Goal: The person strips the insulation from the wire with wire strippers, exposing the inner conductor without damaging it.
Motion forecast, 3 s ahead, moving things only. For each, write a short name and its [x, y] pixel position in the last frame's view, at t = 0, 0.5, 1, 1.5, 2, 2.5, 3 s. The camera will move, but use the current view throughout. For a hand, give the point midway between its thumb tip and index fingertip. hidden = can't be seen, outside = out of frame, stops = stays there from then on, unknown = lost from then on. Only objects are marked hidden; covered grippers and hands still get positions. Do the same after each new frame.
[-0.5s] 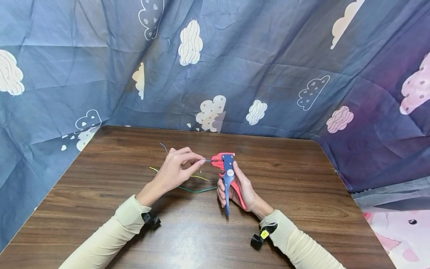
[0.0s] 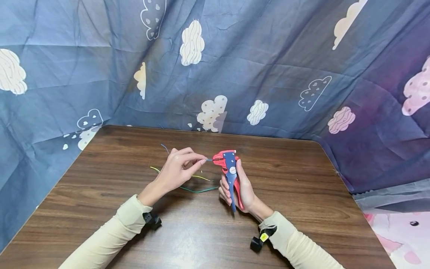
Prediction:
red and blue wire strippers: [232, 171] [230, 171] [229, 172] [234, 166] [234, 162] [238, 161] [235, 166]
blue wire: [191, 158] [191, 158] [188, 158] [184, 157] [181, 160] [179, 161] [172, 164]
left hand: [212, 162] [212, 162] [210, 161] [207, 160] [203, 161] [200, 164] [198, 165]
right hand: [241, 175] [239, 175] [234, 173] [237, 168] [239, 159] [244, 160] [242, 164]

